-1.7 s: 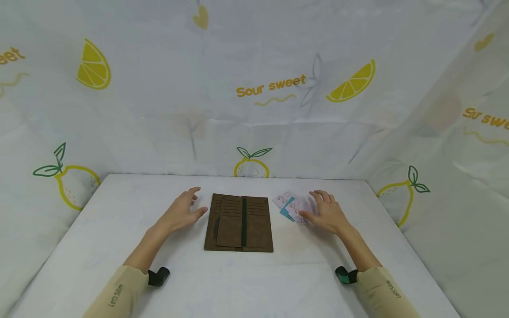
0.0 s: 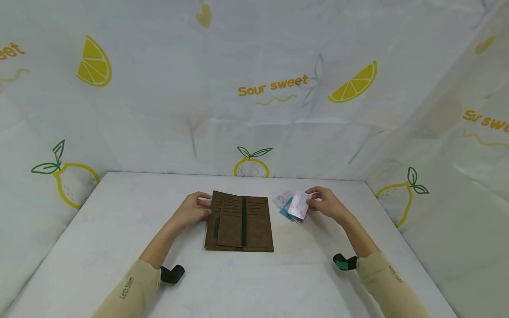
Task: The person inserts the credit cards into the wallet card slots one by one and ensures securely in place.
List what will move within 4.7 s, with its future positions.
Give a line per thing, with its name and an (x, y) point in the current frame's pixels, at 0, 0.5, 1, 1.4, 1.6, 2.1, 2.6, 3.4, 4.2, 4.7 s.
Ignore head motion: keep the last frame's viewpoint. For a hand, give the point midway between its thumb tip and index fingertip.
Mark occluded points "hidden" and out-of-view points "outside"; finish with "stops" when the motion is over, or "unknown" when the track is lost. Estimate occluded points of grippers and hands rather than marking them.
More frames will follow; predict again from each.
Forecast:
pale pink patterned card: (299, 205) (280, 197) (265, 201) (261, 203) (261, 204) (259, 208) (258, 211) (256, 214) stops
right hand: (312, 198) (294, 191) (279, 194) (275, 196) (273, 197) (269, 203) (267, 209) (267, 215) (266, 218) (271, 213)

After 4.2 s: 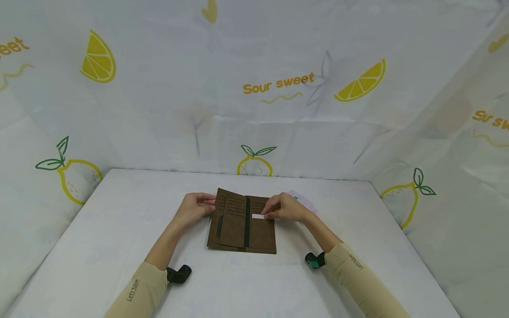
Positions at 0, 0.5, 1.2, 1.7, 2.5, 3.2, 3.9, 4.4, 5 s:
pale pink patterned card: (301, 211) (301, 211) (301, 211) (302, 209) (301, 209) (287, 198) (259, 195) (247, 200) (239, 203)
right hand: (270, 218) (274, 212) (311, 205) (317, 211) (318, 208) (301, 190) (273, 186) (259, 192) (250, 194)

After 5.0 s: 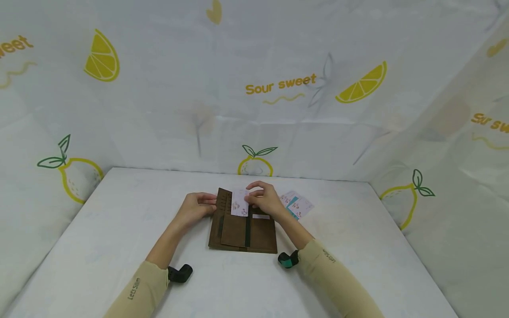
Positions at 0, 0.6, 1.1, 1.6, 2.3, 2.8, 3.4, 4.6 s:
pale pink patterned card: (240, 202) (236, 204) (235, 205) (235, 207) (234, 209) (234, 210) (234, 210) (233, 214)
right hand: (251, 194) (249, 197) (248, 200) (247, 205) (246, 207) (247, 209) (246, 210) (245, 214)

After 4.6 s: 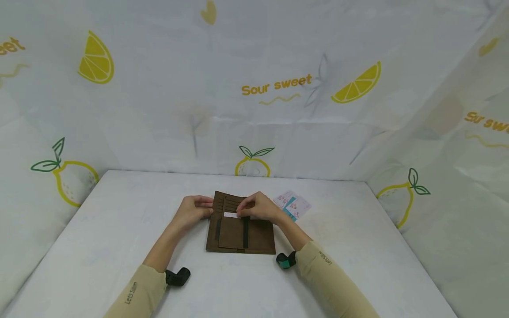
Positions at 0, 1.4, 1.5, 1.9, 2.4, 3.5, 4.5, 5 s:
pale pink patterned card: (300, 207) (300, 207) (300, 207) (299, 206) (299, 205) (272, 197) (261, 201) (260, 203)
right hand: (242, 214) (308, 190) (308, 191) (306, 201) (305, 202) (288, 188) (272, 198) (269, 202)

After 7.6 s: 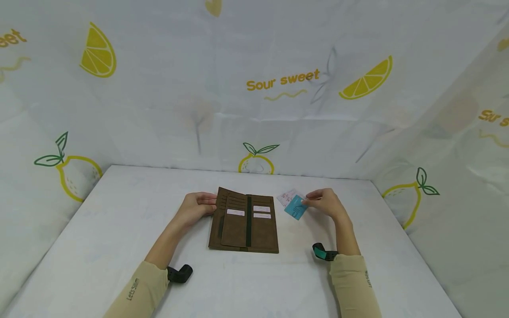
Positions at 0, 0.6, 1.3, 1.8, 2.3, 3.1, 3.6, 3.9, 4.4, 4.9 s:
teal card: (297, 208) (295, 208) (296, 209) (294, 205) (283, 198) (254, 194) (244, 197) (239, 196) (234, 198) (235, 200)
right hand: (312, 201) (309, 207) (309, 209) (308, 202) (298, 194) (271, 188) (258, 188) (252, 189) (249, 192) (249, 197)

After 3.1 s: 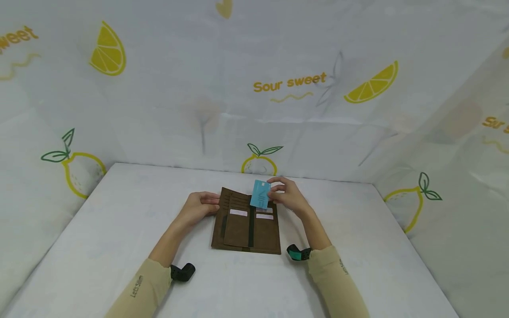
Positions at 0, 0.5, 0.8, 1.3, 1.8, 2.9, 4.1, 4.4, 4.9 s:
teal card: (260, 194) (250, 197) (245, 196) (240, 198) (240, 200) (239, 204) stops
right hand: (274, 189) (261, 189) (256, 190) (252, 193) (252, 198) (250, 205) (251, 201) (264, 192) (288, 191)

